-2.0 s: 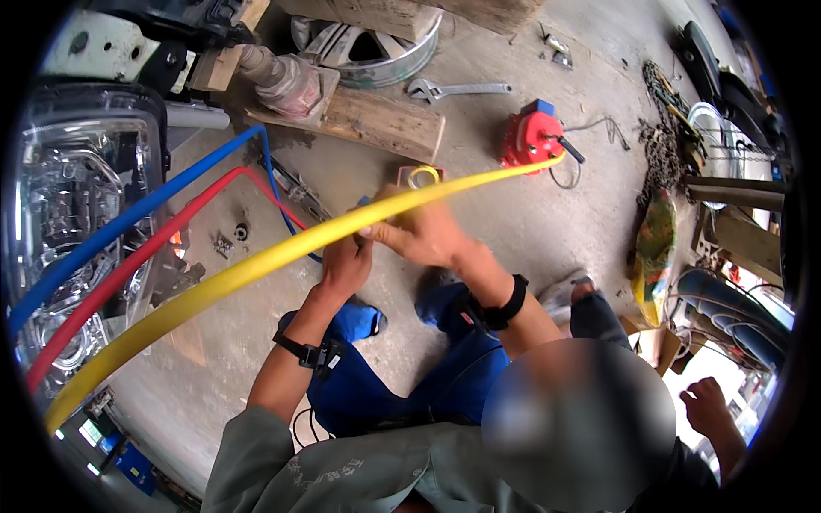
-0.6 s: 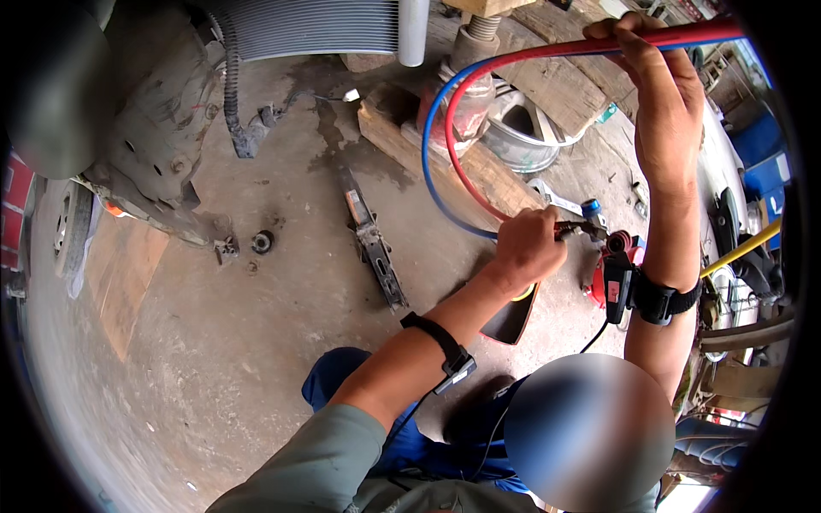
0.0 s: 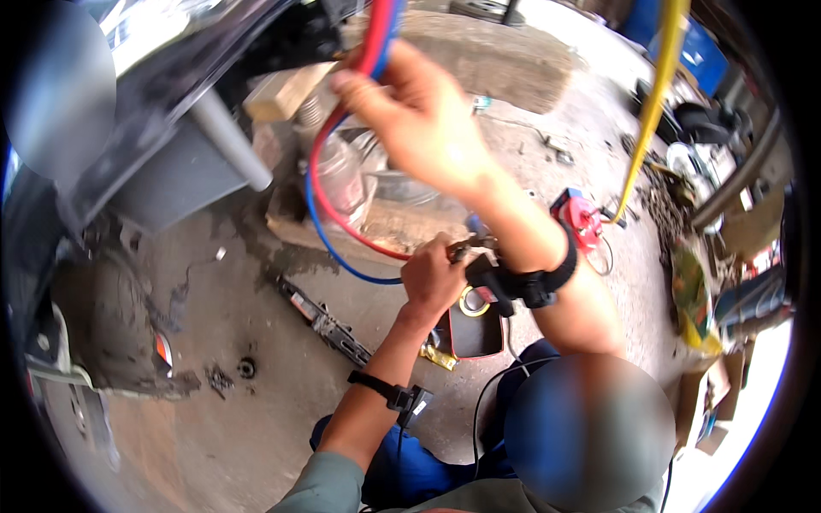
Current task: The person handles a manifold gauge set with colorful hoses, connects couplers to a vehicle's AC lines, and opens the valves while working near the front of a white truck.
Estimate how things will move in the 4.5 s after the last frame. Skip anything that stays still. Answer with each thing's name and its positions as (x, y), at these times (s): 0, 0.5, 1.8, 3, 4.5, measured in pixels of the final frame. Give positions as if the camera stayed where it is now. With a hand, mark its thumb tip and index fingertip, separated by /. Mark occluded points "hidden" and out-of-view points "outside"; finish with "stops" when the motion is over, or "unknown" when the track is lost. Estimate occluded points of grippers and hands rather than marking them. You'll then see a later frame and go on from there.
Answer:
red hose with red quick coupler: hidden hidden (589, 31) hidden outside
blue hose with blue quick coupler: (477, 231) hidden (638, 73) hidden outside
left hand: (467, 253)/(449, 253) (475, 243)/(460, 237) (681, 114)/(673, 124) (701, 425)/(662, 439) unknown
right hand: (346, 80)/(352, 68) (364, 118)/(375, 81) unknown

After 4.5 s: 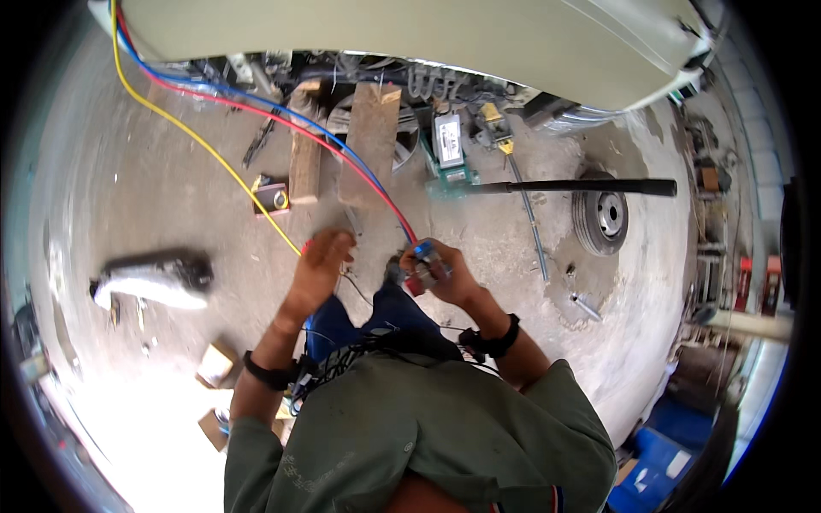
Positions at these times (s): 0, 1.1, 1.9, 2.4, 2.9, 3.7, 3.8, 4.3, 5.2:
red hose with red quick coupler: (418, 281) (438, 220) (490, 228) (469, 237) (477, 226) (485, 219) (485, 218) (483, 214) (481, 210)
blue hose with blue quick coupler: (430, 258) (437, 194) (488, 204) (470, 214) (476, 203) (482, 194) stops
left hand: (344, 237)/(354, 239) (383, 98)/(385, 102) (389, 35)/(389, 42) (387, 33)/(394, 40) (386, 31)/(380, 35) (388, 34)/(390, 39) (389, 35)/(390, 39) (393, 36)/(383, 34) (382, 42)/(377, 43)
right hand: (415, 263)/(412, 255) (415, 212)/(411, 200) (463, 213)/(459, 205) (448, 222)/(444, 213) (454, 213)/(451, 206) (459, 202)/(457, 198) (458, 203)/(457, 198) (457, 198)/(456, 193) (456, 194)/(455, 187)

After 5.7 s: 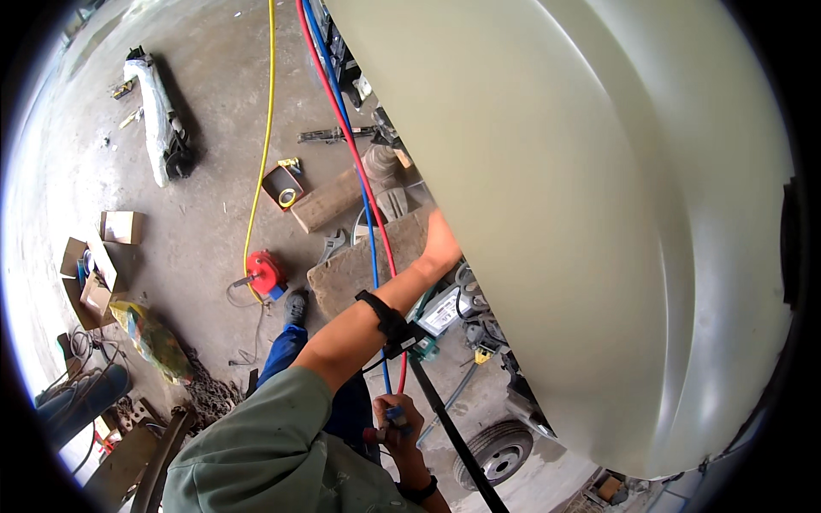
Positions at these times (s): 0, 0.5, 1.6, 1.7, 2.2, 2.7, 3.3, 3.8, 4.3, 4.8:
red hose with red quick coupler: (378, 436) (379, 442) (376, 442) (376, 443) (376, 441) (376, 443) (375, 444) (372, 446) (459, 432) (457, 430)
blue hose with blue quick coupler: (396, 419) (399, 423) (396, 424) (396, 424) (395, 424) (396, 424) (396, 427) (393, 428) (454, 410) (454, 404)
left hand: (481, 221)/(477, 207) (480, 216)/(479, 205) (484, 226)/(484, 215) (485, 228)/(485, 216) (487, 233)/(487, 225) (486, 230)/(486, 222) (487, 231)/(484, 220) (485, 230)/(484, 219) (343, 272)/(347, 266) (350, 288)/(359, 278)
right hand: (375, 403)/(382, 400) (379, 404)/(383, 402) (374, 406)/(379, 405) (374, 406)/(379, 405) (377, 404)/(380, 402) (374, 409)/(380, 403) (372, 410)/(378, 407) (371, 409)/(375, 407) (426, 395)/(429, 395) (430, 385)/(433, 385)

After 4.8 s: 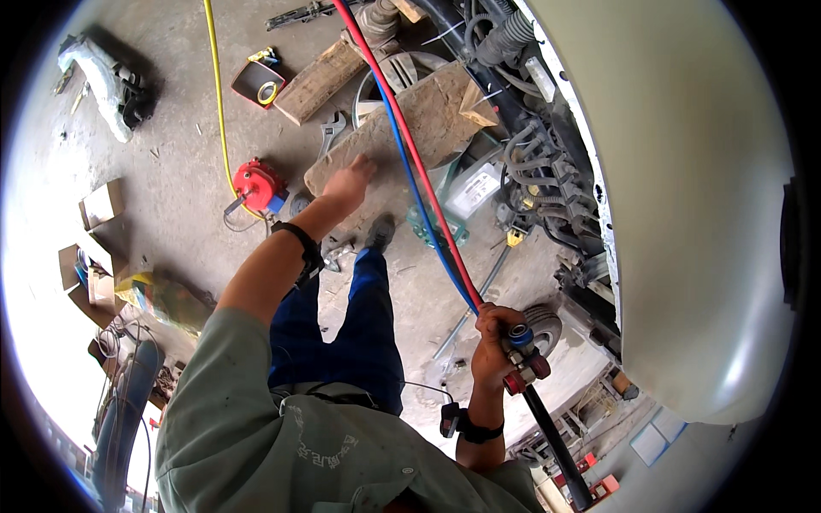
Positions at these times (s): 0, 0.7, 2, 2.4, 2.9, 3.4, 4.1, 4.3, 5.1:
red hose with red quick coupler: (526, 374) (521, 342) (513, 307) (499, 314) (490, 323) (500, 320) (497, 325) (499, 326) (511, 235)
blue hose with blue quick coupler: (521, 340) (524, 303) (526, 274) (515, 285) (504, 298) (510, 295) (507, 300) (509, 300) (505, 205)
small teal valve cap: hidden (368, 174) (368, 174) (408, 143) (451, 111) hidden hidden hidden hidden
left hand: (362, 182)/(371, 167) (392, 253)/(363, 260) (377, 217)/(379, 212) (362, 172)/(374, 171) (449, 110)/(458, 111) (440, 105)/(460, 102) (447, 107)/(462, 102) (438, 120)/(455, 104) (470, 263)/(481, 218)
right hand: (489, 316)/(492, 312) (485, 284)/(493, 275) (508, 263)/(512, 255) (492, 268)/(502, 261) (480, 279)/(490, 271) (488, 280)/(494, 273) (484, 284)/(491, 277) (486, 286)/(494, 277) (453, 216)/(461, 201)

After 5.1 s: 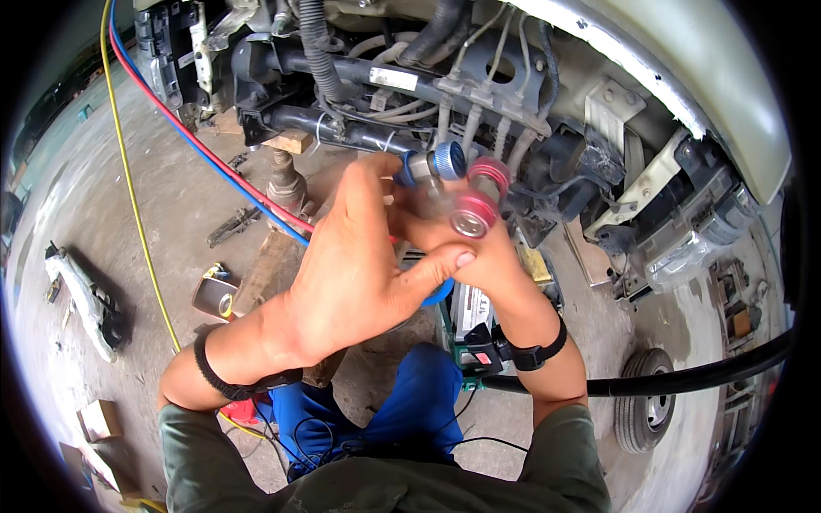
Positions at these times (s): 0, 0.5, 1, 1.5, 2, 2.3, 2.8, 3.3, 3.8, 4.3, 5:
red hose with red quick coupler: (480, 198) (297, 129) (230, 150) (312, 218) (351, 249) (348, 255) (370, 253) (355, 241) (364, 236) (367, 228) (357, 223)
blue hose with blue quick coupler: (432, 164) (365, 154) (380, 176) (381, 186) (398, 208) (489, 177) (457, 206) (434, 223) (436, 222) (432, 230) (427, 214)
left hand: (454, 264)/(395, 165) (308, 158)/(314, 147) (201, 162)/(267, 181) (320, 240)/(318, 221) (351, 272)/(321, 250) (352, 276)/(327, 258) (364, 275)/(342, 250) (338, 234)/(360, 267) (345, 277)/(362, 283) (353, 262)/(336, 263) (348, 260)/(336, 229)
right hand: (386, 226)/(389, 212) (325, 187)/(325, 184) (346, 204)/(353, 197) (345, 226)/(346, 203) (386, 229)/(370, 216) (527, 155)/(487, 227) (496, 178)/(448, 246) (380, 280)/(372, 235) (382, 251)/(368, 222) (377, 245)/(381, 252) (378, 218)/(373, 237)

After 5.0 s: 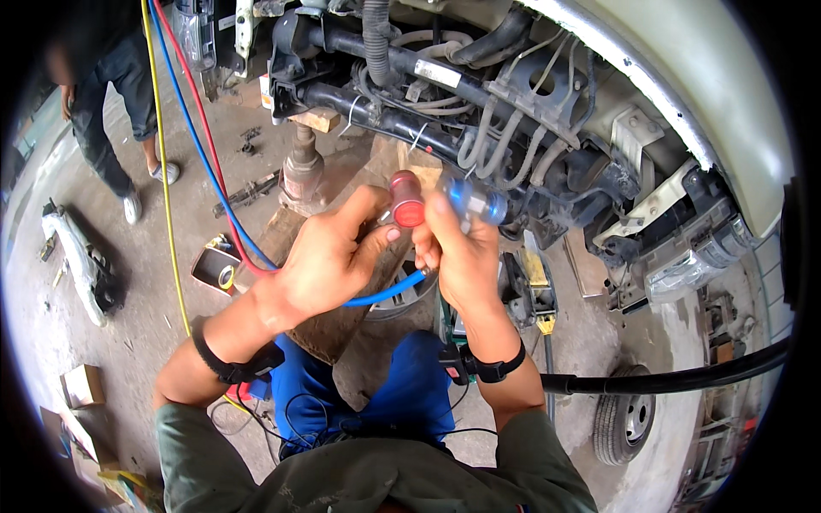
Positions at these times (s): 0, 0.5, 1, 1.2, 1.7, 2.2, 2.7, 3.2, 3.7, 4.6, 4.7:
red hose with red quick coupler: (407, 201) (355, 160) (348, 166) (342, 181) (337, 190) (242, 147) (372, 12) outside outside outside outside
blue hose with blue quick coupler: (476, 201) (446, 227) (482, 230) (495, 235) (503, 245) (426, 244) (371, 185) (387, 96) (384, 92) (490, 153) (490, 152)
left hand: (393, 236)/(385, 205) (339, 193)/(363, 186) (327, 194)/(350, 195) (328, 211)/(349, 206) (315, 225)/(347, 218) (214, 180)/(265, 177) (371, 26)/(390, 34) outside outside outside outside
right hand: (433, 199)/(420, 217) (423, 222)/(390, 224) (519, 224)/(472, 228) (524, 220)/(488, 251) (528, 218)/(494, 259) (455, 218)/(420, 254) (370, 164)/(360, 125) (384, 78)/(371, 84) (384, 76)/(372, 92) (496, 129)/(476, 136) (496, 130)/(474, 137)

